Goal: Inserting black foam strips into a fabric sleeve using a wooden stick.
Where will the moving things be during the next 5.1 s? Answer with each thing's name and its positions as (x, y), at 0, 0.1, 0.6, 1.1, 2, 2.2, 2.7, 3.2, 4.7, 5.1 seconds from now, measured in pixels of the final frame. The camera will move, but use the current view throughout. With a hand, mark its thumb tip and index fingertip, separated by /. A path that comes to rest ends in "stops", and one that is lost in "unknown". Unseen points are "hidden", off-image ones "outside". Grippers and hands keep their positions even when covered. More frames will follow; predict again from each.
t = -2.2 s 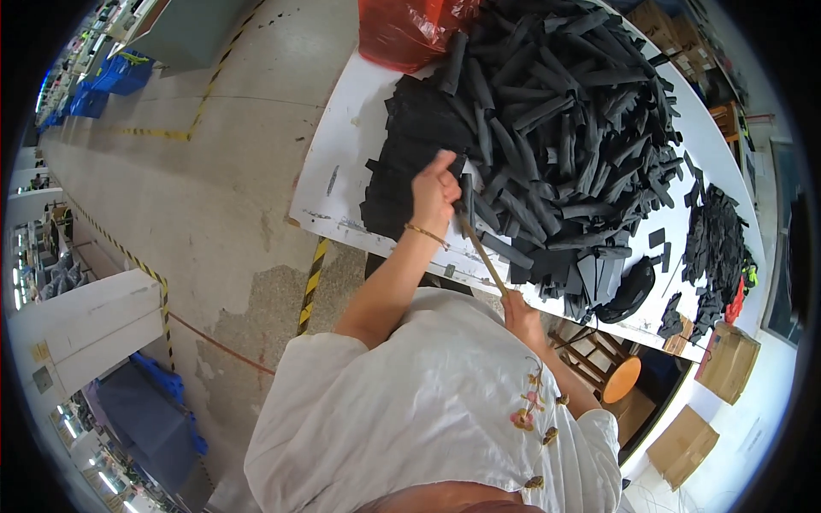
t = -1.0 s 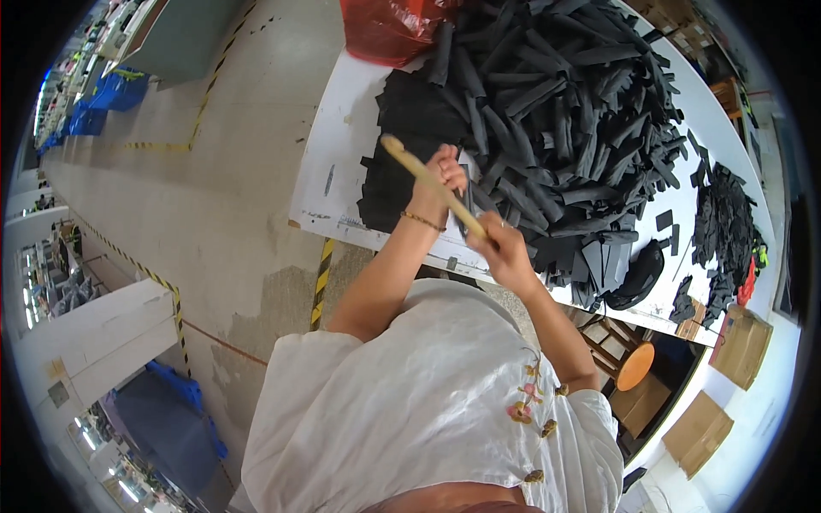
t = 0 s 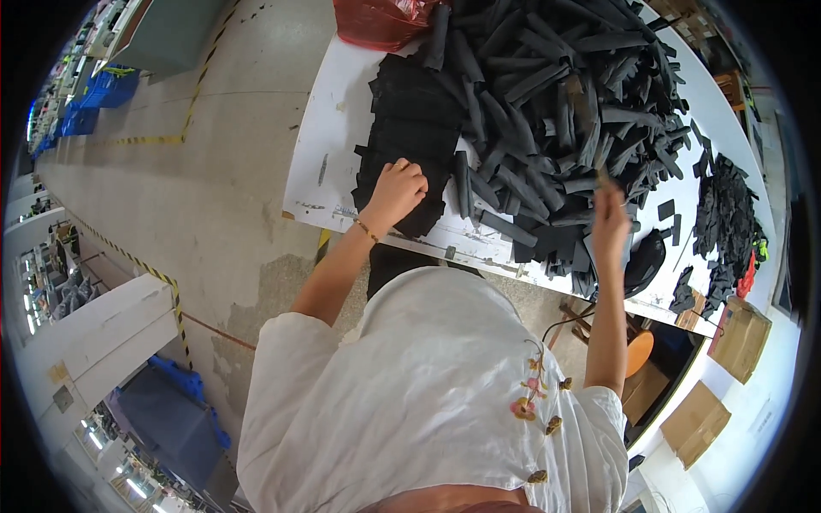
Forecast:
wooden stick: (589, 135) (528, 177) (484, 200) (436, 167) (503, 147) (500, 146) (705, 107) (506, 184) (440, 168) (437, 206)
black fabric sleeve: (413, 180) (413, 180) (417, 179) (436, 174) (462, 184) (488, 192) (645, 134) hidden hidden hidden
black fabric sleeve: hidden hidden hidden hidden hidden hidden hidden (418, 152) (435, 170) (407, 177)
left hand: (423, 194)/(423, 188) (423, 189)/(420, 186) (441, 187)/(439, 182) (434, 158)/(446, 159) (445, 135)/(453, 135) (496, 194)/(497, 197) (458, 200)/(453, 197) (422, 166)/(417, 160) (439, 179)/(422, 147) (394, 139)/(405, 149)
right hand: (601, 194)/(605, 186) (567, 217)/(569, 206) (521, 222)/(518, 208) (460, 214)/(461, 216) (479, 189)/(481, 188) (502, 181)/(505, 183) (682, 131)/(681, 147) (541, 218)/(545, 210) (473, 211)/(473, 195) (466, 244)/(471, 245)

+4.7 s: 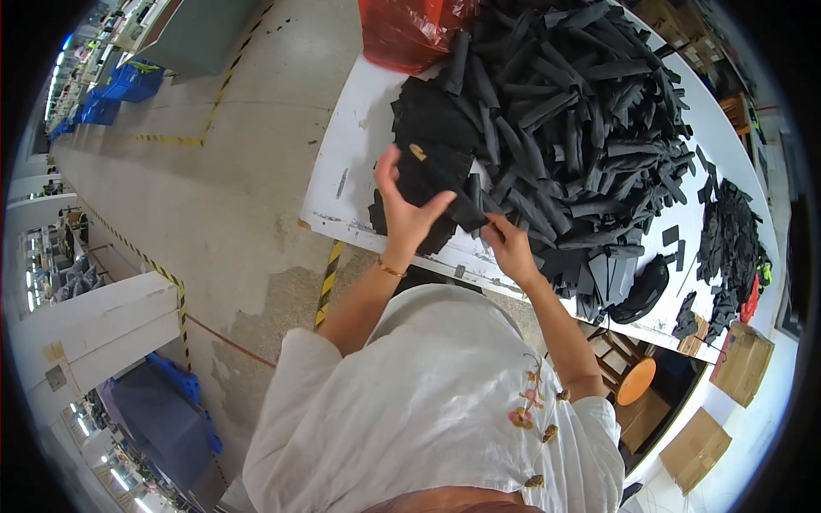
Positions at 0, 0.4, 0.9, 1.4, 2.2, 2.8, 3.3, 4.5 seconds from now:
wooden stick: (453, 189) (448, 226) (483, 263) (500, 161) (700, 203) (494, 223) (487, 217) (487, 251)
black fabric sleeve: (449, 190) (421, 196) (437, 202) (477, 204) (641, 198) hidden hidden hidden
left hand: (452, 198)/(438, 167) (411, 158)/(421, 169) (386, 141)/(403, 149) (427, 156)/(445, 163) (469, 228)/(463, 227) (427, 205)/(426, 201) (424, 197)/(423, 192) (398, 138)/(402, 146)
right hand: (483, 231)/(484, 216) (475, 264)/(479, 264) (513, 315)/(517, 315) (492, 216)/(494, 212) (670, 206)/(668, 205) (537, 251)/(536, 241) (533, 240)/(530, 230) (506, 296)/(515, 290)

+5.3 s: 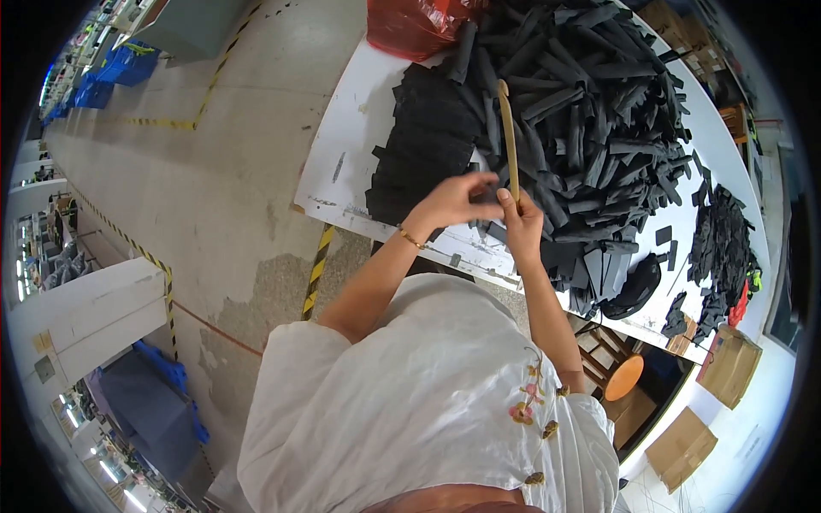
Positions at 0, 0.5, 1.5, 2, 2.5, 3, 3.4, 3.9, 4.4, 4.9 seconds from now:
wooden stick: (509, 141) (693, 181) (494, 197) (462, 173) (465, 207) (496, 131) (505, 115) (607, 128) (462, 230) (684, 66)
black fabric sleeve: (486, 196) (611, 184) (456, 244) (456, 244) (456, 244) (456, 244) (456, 244) (456, 244) (479, 259) (700, 109)
black fabric sleeve: hidden hidden (432, 157) (460, 166) (438, 172) (476, 167) (502, 180) (558, 226) (498, 285) (700, 132)
left hand: (492, 199)/(490, 184) (482, 237)/(474, 248) (440, 165)/(441, 160) (445, 148)/(442, 136) (425, 123)/(430, 140) (424, 118)/(435, 128) (504, 172)/(499, 181) (438, 228)/(436, 237) (420, 193)/(419, 183) (422, 188)/(424, 178)
right hand: (503, 190)/(503, 207) (645, 194)/(632, 198) (532, 231)/(531, 221) (493, 215)/(492, 203) (491, 243)/(495, 244) (488, 194)/(498, 183) (515, 170)/(513, 178) (566, 178)/(562, 181) (478, 260)/(483, 253) (695, 109)/(701, 105)

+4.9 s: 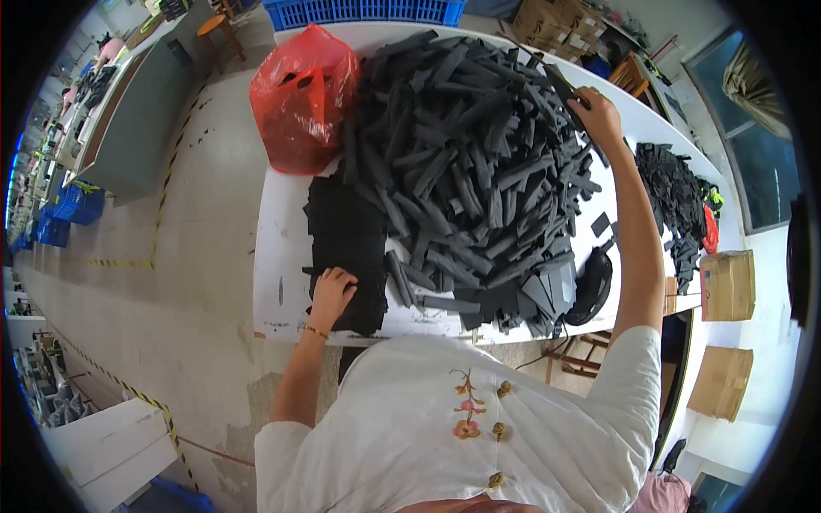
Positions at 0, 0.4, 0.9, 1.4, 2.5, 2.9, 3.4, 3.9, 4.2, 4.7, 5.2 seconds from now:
wooden stick: (545, 68) (506, 81) (424, 254) (416, 268) (408, 300) (421, 280) (449, 276) (377, 150) (356, 188) (555, 178) (541, 159)
black fabric sleeve: hidden hidden (348, 262) (348, 265) (361, 278) (367, 255) (371, 219) (375, 188) (372, 223) (490, 220) hidden
left hand: (355, 290)/(354, 281) (353, 290)/(351, 288) (338, 267)/(336, 265) (351, 267)/(349, 263) (317, 234)/(325, 242) (322, 246)/(347, 257) (366, 223)/(368, 224) (338, 254)/(341, 253) (362, 235)/(342, 211) (455, 273)/(448, 294) (363, 274)/(361, 271)
right hand: (570, 103)/(575, 95) (542, 95)/(548, 71) (475, 259)/(472, 251) (449, 271)/(441, 261) (449, 330)/(453, 327) (464, 311)/(465, 312) (466, 308)/(471, 306) (390, 181)/(399, 176) (386, 214)/(391, 212) (536, 179)/(531, 185) (551, 202)/(556, 201)

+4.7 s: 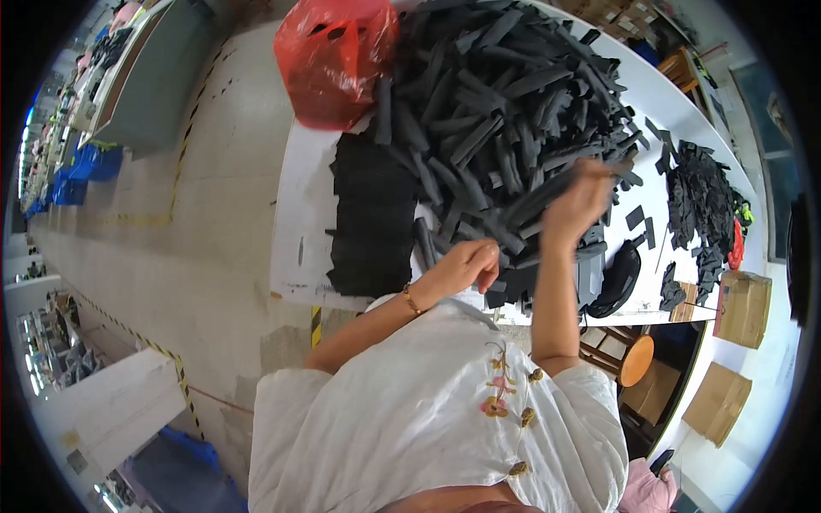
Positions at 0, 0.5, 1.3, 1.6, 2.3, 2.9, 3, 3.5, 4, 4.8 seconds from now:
wooden stick: (611, 171) (595, 144) (453, 250) (447, 248) (385, 221) (441, 266) (436, 264) (438, 260) (464, 177) (531, 173)
black fabric sleeve: hidden hidden (380, 236) (378, 232) (393, 233) (408, 234) (411, 232) (395, 234) (441, 246) (461, 244)
left hand: (491, 253)/(481, 273) (392, 237)/(389, 234) (391, 242)/(390, 237) (391, 233)/(393, 229) (381, 217)/(396, 217) (369, 197)/(395, 196) (394, 210)/(416, 214) (356, 199)/(372, 206) (438, 245)/(441, 242) (456, 269)/(451, 282)
right hand: (591, 168)/(585, 173) (599, 191)/(603, 191) (494, 267)/(494, 259) (489, 263)/(489, 256) (424, 257)/(425, 250) (466, 302)/(471, 305) (460, 296)/(462, 299) (465, 303)/(477, 283) (452, 234)/(456, 238) (480, 217)/(484, 223)

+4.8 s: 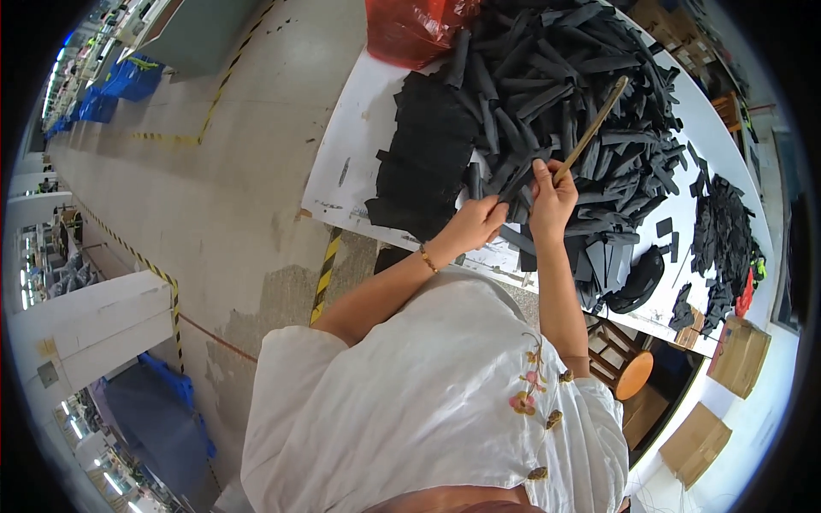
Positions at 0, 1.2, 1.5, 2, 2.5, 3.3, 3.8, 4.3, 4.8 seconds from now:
wooden stick: (591, 131) (483, 200) (446, 176) (453, 211) (478, 211) (526, 155) (549, 158) (650, 179) (554, 166)
black fabric sleeve: hidden (429, 181) (445, 173) (419, 171) (441, 159) (490, 206) (510, 195) (572, 188) hidden
left hand: (507, 208)/(499, 223) (442, 185)/(442, 180) (434, 157)/(431, 143) (417, 137)/(424, 145) (423, 127)/(439, 137) (438, 132)/(452, 143) (507, 176)/(508, 181) (519, 235)/(509, 245) (415, 223)/(409, 215)
right hand: (539, 161)/(541, 169) (526, 218)/(519, 208) (476, 215)/(473, 203) (480, 244)/(483, 243) (504, 259)/(508, 260) (498, 215)/(503, 223) (523, 200)/(521, 201) (616, 179)/(617, 179) (577, 210)/(581, 203)

